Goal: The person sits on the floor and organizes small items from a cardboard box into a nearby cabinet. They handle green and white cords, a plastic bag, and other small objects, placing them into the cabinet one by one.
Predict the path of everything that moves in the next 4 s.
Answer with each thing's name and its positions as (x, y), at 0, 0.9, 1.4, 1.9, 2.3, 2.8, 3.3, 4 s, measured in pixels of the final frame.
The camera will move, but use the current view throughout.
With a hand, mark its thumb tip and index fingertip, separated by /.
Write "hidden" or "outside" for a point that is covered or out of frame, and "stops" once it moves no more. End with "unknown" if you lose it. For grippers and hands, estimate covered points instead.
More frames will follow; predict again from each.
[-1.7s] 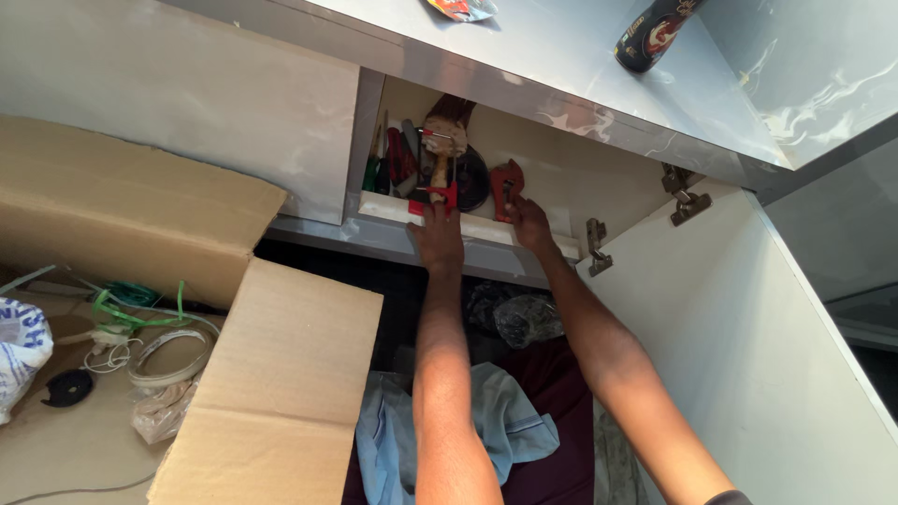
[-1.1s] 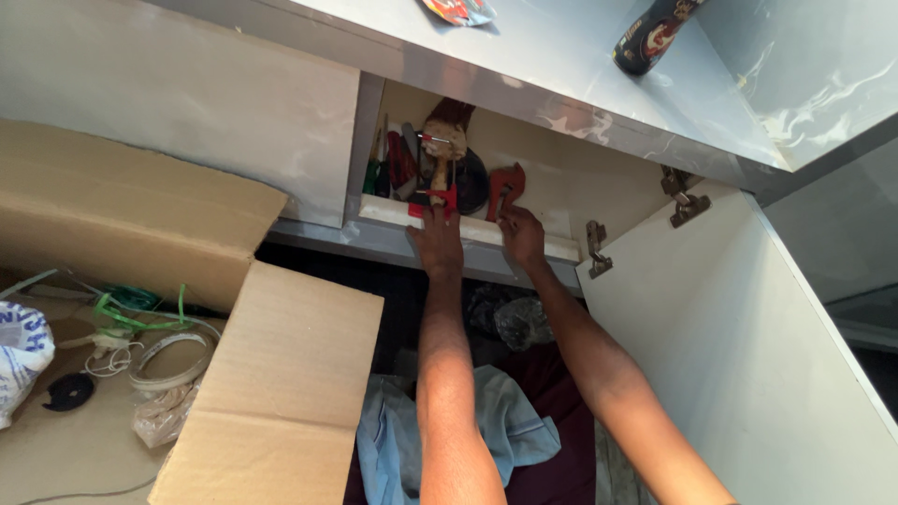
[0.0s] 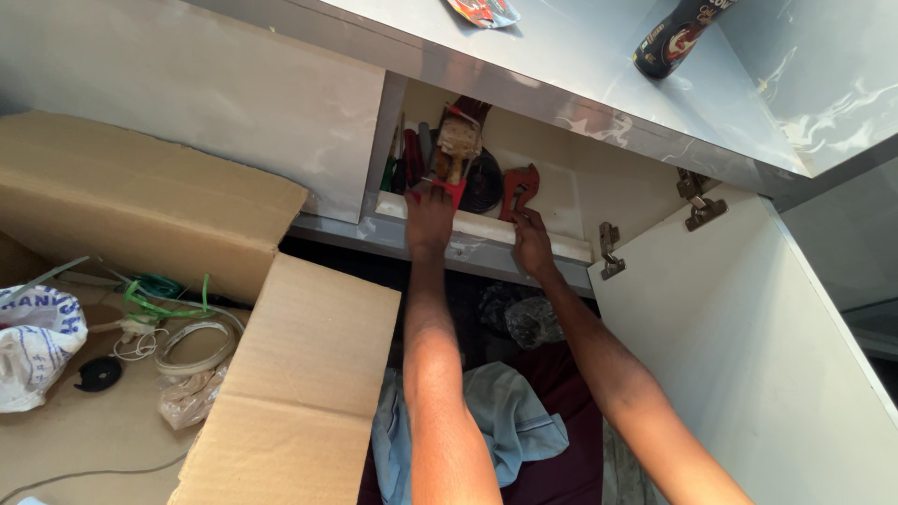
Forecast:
small red-handled hacksaw: (446, 166) (412, 152) (414, 154) (415, 159) (445, 154) (529, 176) (534, 175) (542, 155)
left hand: (443, 206)/(441, 195) (414, 186)/(400, 179) (416, 196)/(409, 185) (417, 197)/(412, 192) (446, 193)/(443, 183) (520, 230)/(519, 194) (495, 257)/(488, 226) (503, 277)/(487, 220)
right hand: (517, 222)/(509, 208) (519, 225)/(511, 212) (519, 226)/(510, 210) (519, 223)/(510, 209) (519, 223)/(517, 201) (533, 214)/(538, 197) (535, 195)/(546, 186) (565, 153)/(551, 154)

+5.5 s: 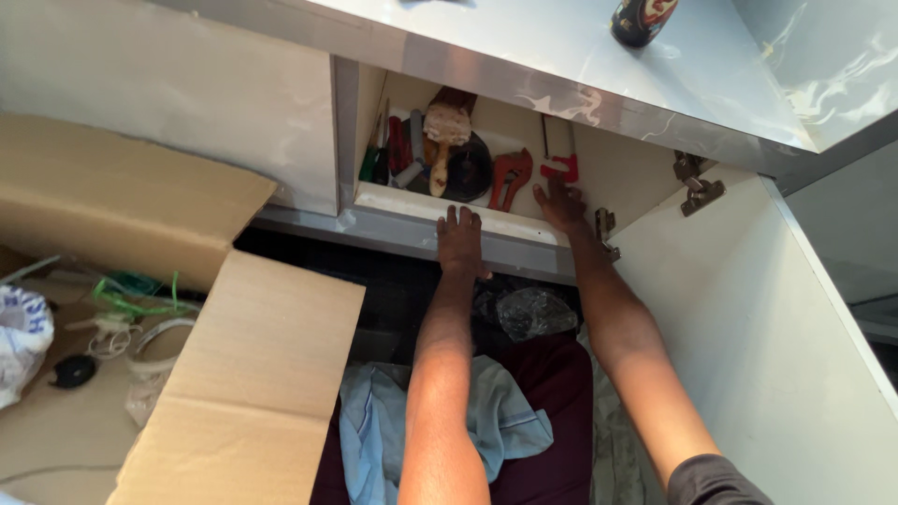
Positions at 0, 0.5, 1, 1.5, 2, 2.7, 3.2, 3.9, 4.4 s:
bright green plastic cord: (135, 302) (135, 302) (135, 302) (135, 302) (164, 292) (204, 279) (143, 215) (200, 165) (180, 220)
left hand: (487, 278)/(473, 210) (483, 221)/(474, 205) (390, 173)/(383, 187) (152, 254)/(151, 259) (107, 320)/(107, 314) (85, 292)/(79, 288) outside (78, 240)/(75, 231) outside
right hand: (525, 180)/(548, 161) (481, 187)/(482, 183) (389, 160)/(384, 160) (127, 271)/(125, 263) (111, 360)/(75, 356) (145, 361)/(103, 313) (76, 285)/(81, 286) (109, 262)/(111, 259) (114, 260)/(142, 281)

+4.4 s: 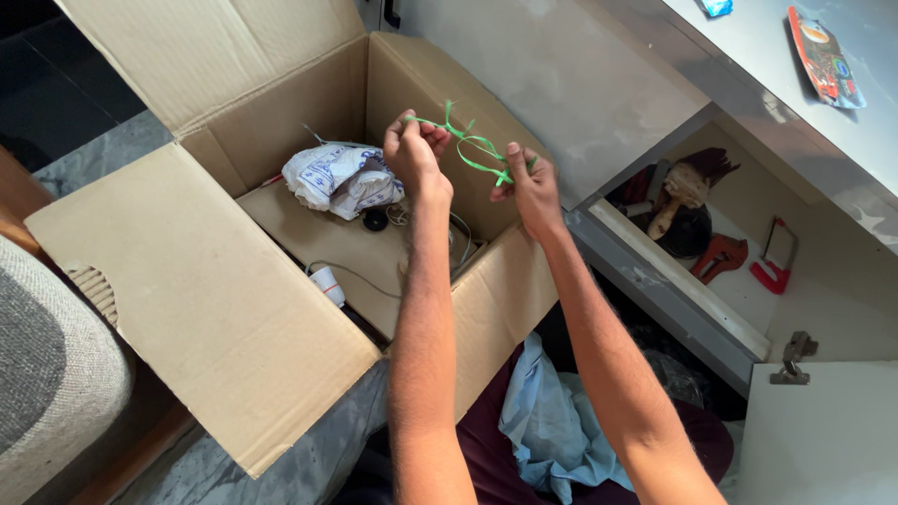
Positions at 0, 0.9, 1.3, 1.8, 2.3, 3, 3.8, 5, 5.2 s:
bright green plastic cord: (474, 147) (538, 198) (524, 172) (522, 146) (527, 152) (523, 141) (527, 167) (615, 180) (654, 196)
left hand: (414, 118)/(417, 110) (523, 164)/(518, 164) (510, 134)/(508, 141) (503, 127)/(500, 135) (522, 123)/(541, 112) (523, 132)/(540, 138) (525, 132)/(537, 152) (598, 159)/(594, 182) (629, 186)/(621, 205)
right hand: (515, 146)/(504, 168) (534, 140)/(529, 161) (567, 139)/(547, 173) (569, 134)/(561, 142) (547, 144)/(538, 149) (517, 161)/(519, 140) (543, 147)/(542, 126) (642, 184)/(626, 201) (671, 192)/(657, 189)

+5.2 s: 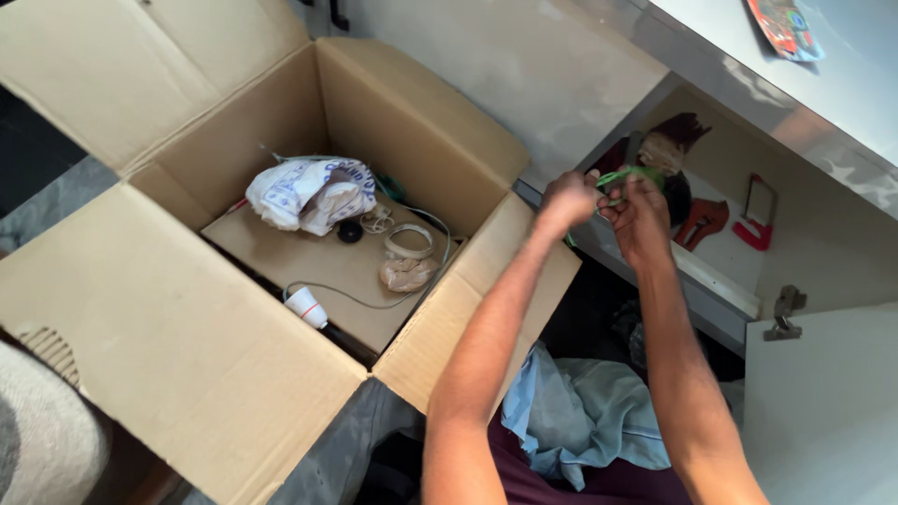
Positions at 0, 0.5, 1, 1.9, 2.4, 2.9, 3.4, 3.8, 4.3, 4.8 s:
bright green plastic cord: (620, 180) (687, 218) (706, 213) (675, 197) (675, 206) stops
left hand: (594, 172)/(589, 192) (674, 218)/(665, 215) (703, 218)/(696, 224) (673, 223)/(671, 202) (669, 235)/(666, 192) (677, 229)/(673, 185) (661, 221)/(656, 180) (642, 206)/(638, 173) (629, 176)/(627, 151) (478, 157)/(468, 145)
right hand: (635, 174)/(620, 173) (704, 213)/(698, 217) (723, 228)/(719, 223) (703, 199)/(700, 197) (700, 185)/(702, 199) (726, 195)/(724, 191) (686, 209)/(700, 200) (661, 216)/(728, 178) (628, 160)/(627, 158) (478, 153)/(478, 153)

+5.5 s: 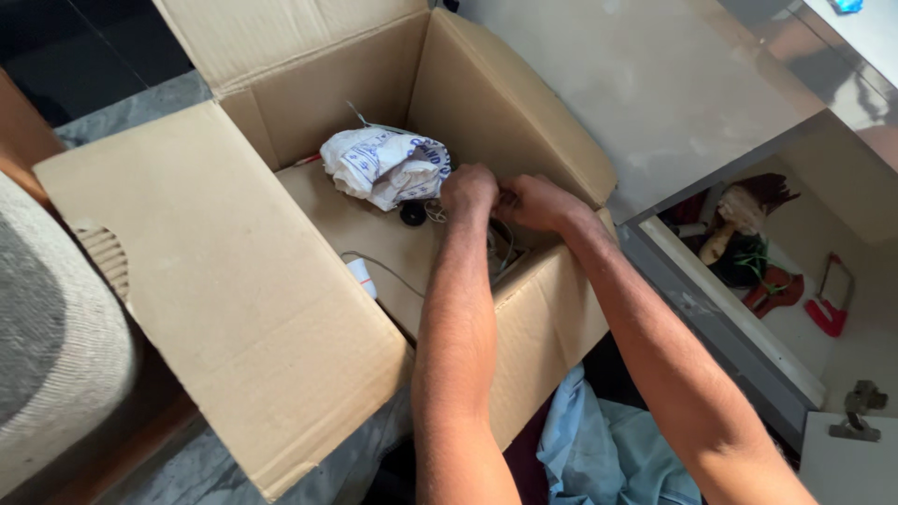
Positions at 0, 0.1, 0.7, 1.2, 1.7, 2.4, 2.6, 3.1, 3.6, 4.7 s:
white tape roll: hidden hidden hidden (507, 159) (526, 155) (558, 124) (572, 144) (584, 123) (576, 134) (624, 156)
left hand: (484, 194)/(481, 189) (487, 188)/(484, 190) (493, 185)/(487, 188) (524, 127)/(509, 123) (531, 99)/(524, 122) (527, 86)/(542, 85) (558, 76)/(560, 113) (573, 100)/(584, 123) (595, 96)/(590, 84) (617, 115)/(607, 136)
right hand: (494, 212)/(494, 197) (499, 217)/(499, 202) (516, 208)/(505, 190) (526, 147)/(521, 147) (542, 128)/(534, 133) (587, 113)/(569, 117) (593, 111)/(572, 129) (601, 115)/(595, 104) (600, 113)/(590, 104) (665, 167)/(649, 159)

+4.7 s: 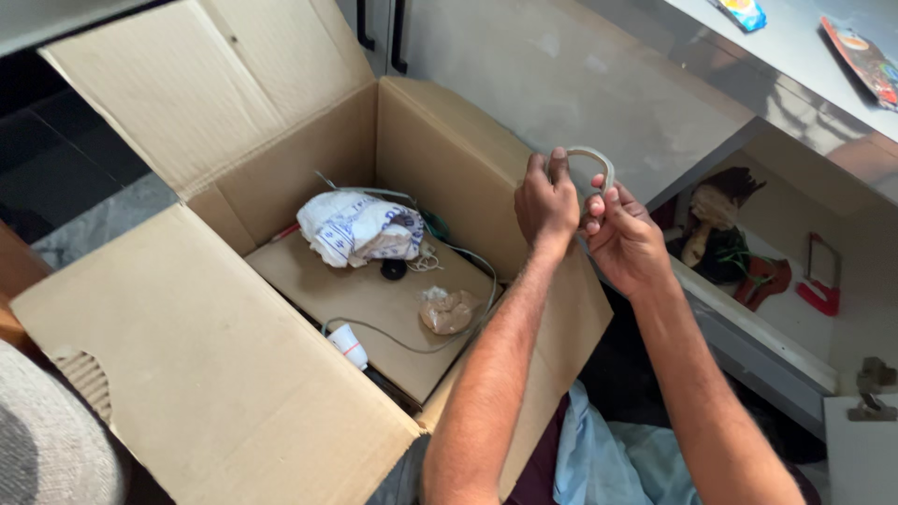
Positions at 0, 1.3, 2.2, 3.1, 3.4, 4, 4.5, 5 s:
white tape roll: (582, 178) (685, 199) (678, 212) (684, 238) (687, 256) (681, 270) (685, 271) (719, 279)
left hand: (562, 148)/(557, 167) (717, 205)/(673, 178) (713, 216)/(678, 197) (703, 248)/(678, 209) (675, 279)/(669, 236) (642, 270)/(643, 237) (664, 292)/(659, 246) (649, 309)/(659, 244)
right hand: (616, 193)/(599, 186) (709, 224)/(678, 219) (677, 239)/(666, 234) (689, 264)/(688, 258) (677, 278)/(683, 273) (671, 288)/(679, 289) (673, 291)/(682, 288) (702, 291)/(712, 294)

